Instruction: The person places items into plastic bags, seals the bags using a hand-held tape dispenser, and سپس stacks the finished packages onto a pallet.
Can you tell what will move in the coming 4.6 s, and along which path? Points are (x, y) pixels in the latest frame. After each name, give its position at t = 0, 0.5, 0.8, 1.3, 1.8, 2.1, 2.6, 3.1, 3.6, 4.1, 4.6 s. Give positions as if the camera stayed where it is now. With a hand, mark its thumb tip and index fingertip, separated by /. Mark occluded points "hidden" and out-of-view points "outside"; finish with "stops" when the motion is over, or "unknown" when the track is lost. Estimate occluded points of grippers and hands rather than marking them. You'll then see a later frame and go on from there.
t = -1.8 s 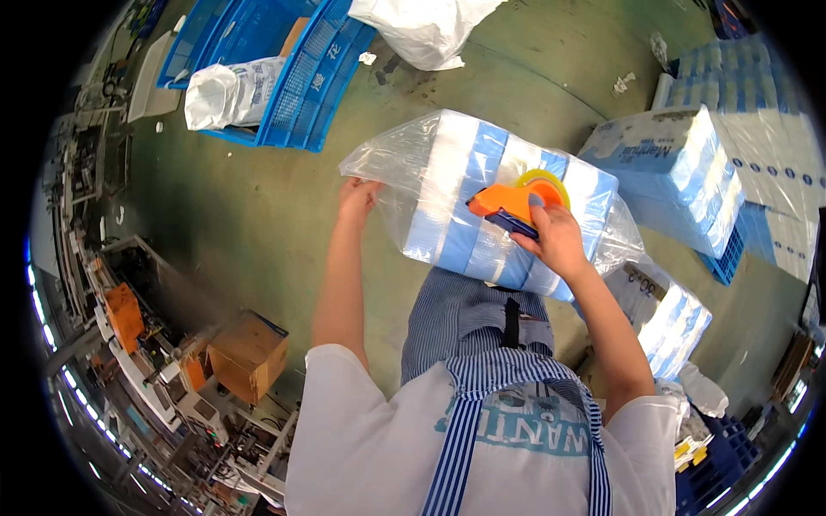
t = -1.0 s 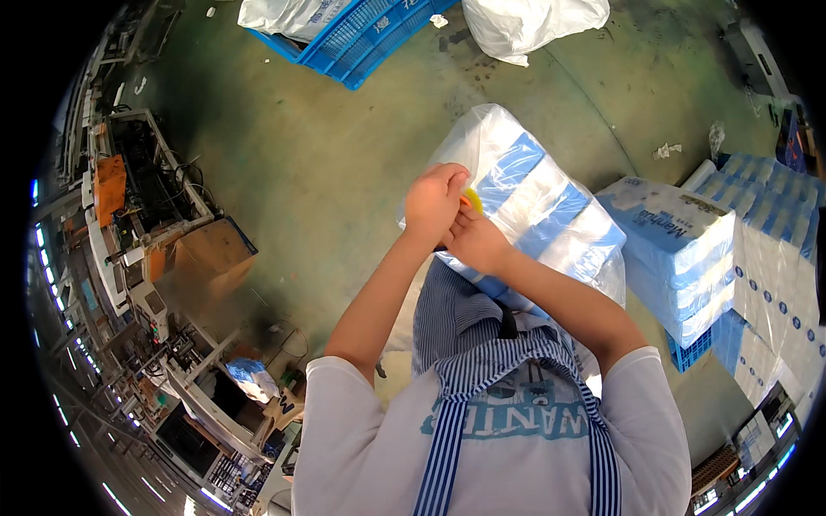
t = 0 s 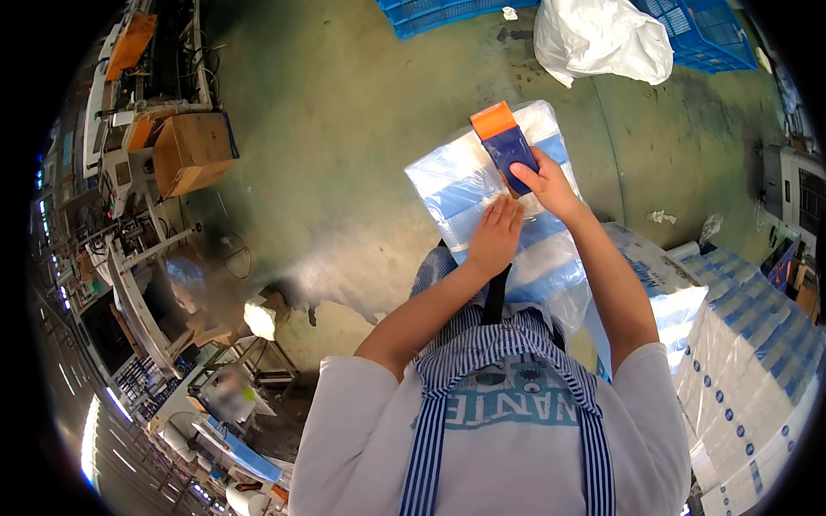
orange and blue tape dispenser: (505, 147) (496, 159) (495, 164) (491, 170) (489, 163) (512, 180) (517, 196) (525, 183) stops
left hand: (512, 224)/(517, 204) (483, 108)/(486, 110) (479, 120)/(486, 127) (473, 130)/(478, 136) (475, 118)/(476, 129) (452, 86)/(449, 93) (477, 131)/(463, 128) (475, 202)/(476, 196) (553, 353)/(570, 333) (548, 310)/(560, 299) (543, 298)/(542, 278)
right hand: (513, 165)/(511, 161) (505, 182)/(507, 168) (502, 189)/(506, 171) (498, 197)/(506, 176) (498, 187)/(506, 172) (517, 194)/(531, 194) (519, 206)/(541, 212) (522, 180)/(537, 193) (517, 173)/(528, 178) (519, 169)/(528, 174) (520, 168)/(530, 170)

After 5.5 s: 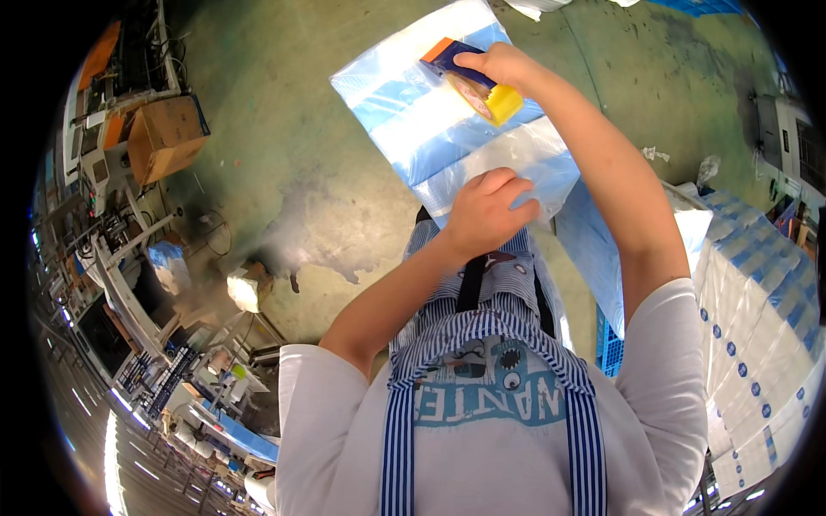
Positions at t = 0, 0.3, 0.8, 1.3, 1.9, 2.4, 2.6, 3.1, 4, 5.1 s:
orange and blue tape dispenser: (469, 77) (468, 77) (467, 77) (472, 75) (522, 136) (566, 242) (554, 224) (537, 223) (531, 227) (444, 137)
left hand: (522, 217)/(527, 211) (538, 236)/(544, 222) (525, 226)/(521, 213) (485, 133)/(480, 143) (463, 118)/(457, 129) (454, 116)/(442, 125) (490, 150)/(481, 137) (499, 200)/(515, 184) (512, 179)/(519, 183) (338, 4)/(340, 9)
right hand: (454, 61)/(473, 73) (453, 61)/(474, 73) (455, 61)/(475, 73) (453, 62)/(477, 74) (525, 156)/(541, 167) (564, 254)/(578, 259) (549, 234)/(563, 241) (530, 224)/(538, 230) (527, 265)/(550, 228) (443, 166)/(468, 155)

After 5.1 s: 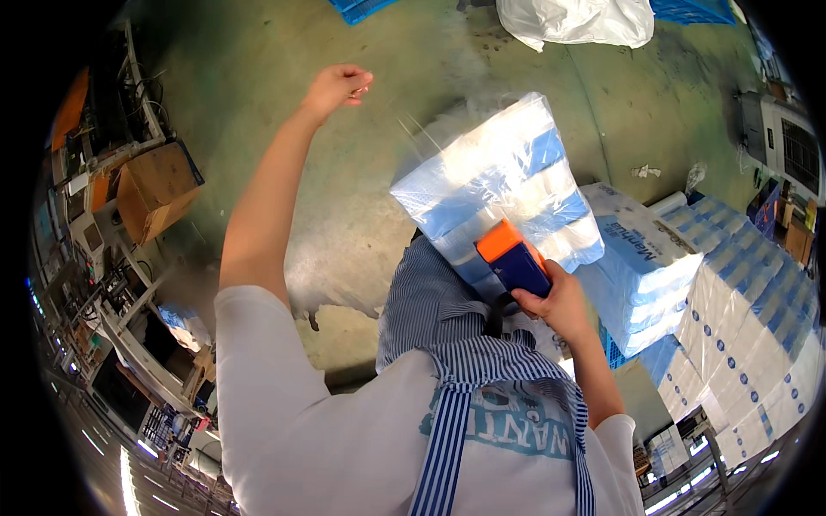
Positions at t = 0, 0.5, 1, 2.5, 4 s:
orange and blue tape dispenser: (514, 261) (529, 279) (528, 266) (564, 308) (541, 299)
left hand: (374, 79)/(376, 83) (443, 134)/(426, 121) (481, 135)/(455, 132) (518, 294)/(518, 284) (618, 204)/(613, 198)
right hand: (518, 293)/(533, 275) (528, 308)/(548, 291) (532, 296)/(548, 279) (561, 318)/(564, 318) (527, 314)/(523, 316)

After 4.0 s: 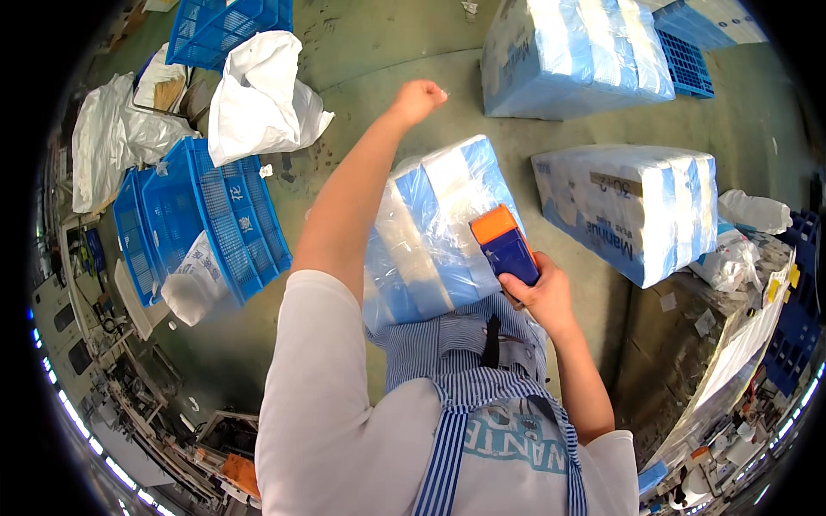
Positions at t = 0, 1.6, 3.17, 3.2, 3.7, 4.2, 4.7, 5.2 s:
orange and blue tape dispenser: (505, 248) (509, 309) (448, 345) (447, 346) (440, 346) (416, 331) (393, 302) (402, 310)
left hand: (443, 99)/(439, 102) (496, 297)/(514, 284) (431, 317)/(441, 311) (431, 318)/(441, 312) (427, 311)/(435, 314) (403, 285)/(401, 284) (352, 156)/(344, 157) (347, 183)/(342, 184)
right hand: (501, 280)/(522, 269) (506, 319)/(514, 321) (441, 373)/(458, 355) (441, 373)/(458, 355) (435, 374)/(451, 354) (414, 361)/(431, 337) (392, 330)/(414, 318) (399, 336)/(421, 323)

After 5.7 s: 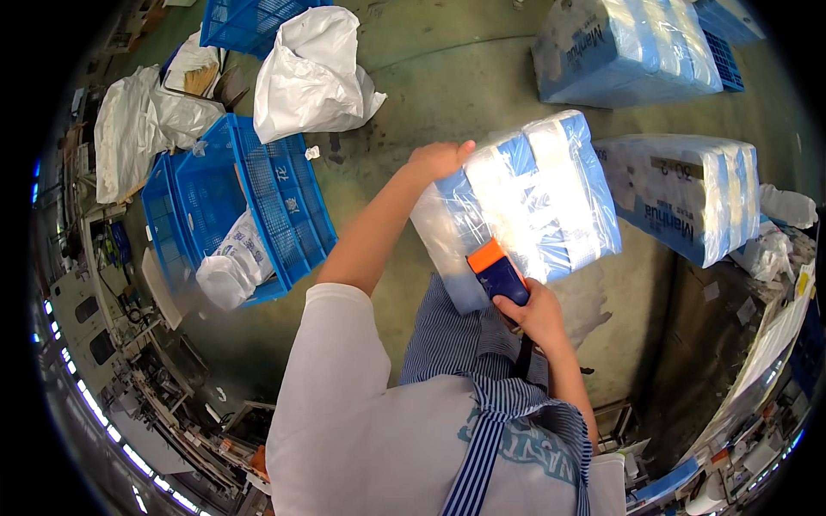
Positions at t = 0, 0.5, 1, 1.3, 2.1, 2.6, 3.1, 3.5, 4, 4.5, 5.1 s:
orange and blue tape dispenser: (498, 275) (523, 333) (508, 296) (509, 311) (535, 360) (561, 363) (576, 365) (608, 354) (673, 352) (754, 308) (760, 297)
left hand: (479, 151)/(457, 151) (494, 171)/(468, 134) (506, 304)/(522, 289) (475, 285)/(492, 270) (509, 231)/(475, 190) (506, 224)/(474, 182) (594, 313)/(594, 302) (599, 248)/(592, 244) (685, 263)/(682, 260) (675, 252)/(668, 251) (680, 291)/(671, 286)
right hand: (498, 300)/(516, 290) (527, 362)/(539, 350) (513, 319)/(522, 331) (520, 315)/(520, 328) (541, 360)/(545, 374) (571, 364)/(567, 376) (591, 376)/(582, 384) (620, 363)/(609, 372) (690, 359)/(680, 367) (763, 313)/(765, 322) (784, 285)/(786, 280)

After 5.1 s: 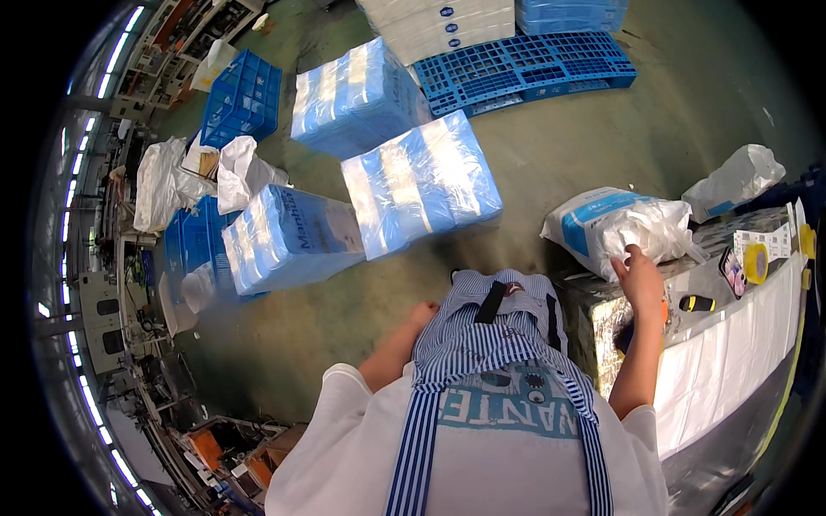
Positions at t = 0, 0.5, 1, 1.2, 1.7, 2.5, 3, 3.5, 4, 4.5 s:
blue and white tissue pack in clear bag: (421, 184) (421, 184) (421, 184) (421, 184) (423, 190) (373, 201) (390, 245) (410, 220) (406, 222) (426, 211)
left hand: (441, 308)/(438, 306) (417, 306)/(418, 307) (406, 289)/(410, 293) (380, 250)/(380, 253) (378, 195)/(370, 209) (342, 215)/(342, 228) (295, 254)/(306, 260) (297, 244)/(307, 255) (307, 243)/(318, 253) (339, 236)/(353, 243)
right hand: (616, 263)/(630, 256) (509, 288)/(519, 278) (509, 203)/(520, 193) (506, 171)/(515, 170) (501, 166)/(512, 165) (437, 192)/(451, 182) (473, 230)/(475, 236) (495, 202)/(496, 215) (493, 206)/(497, 220) (550, 178)/(555, 188)

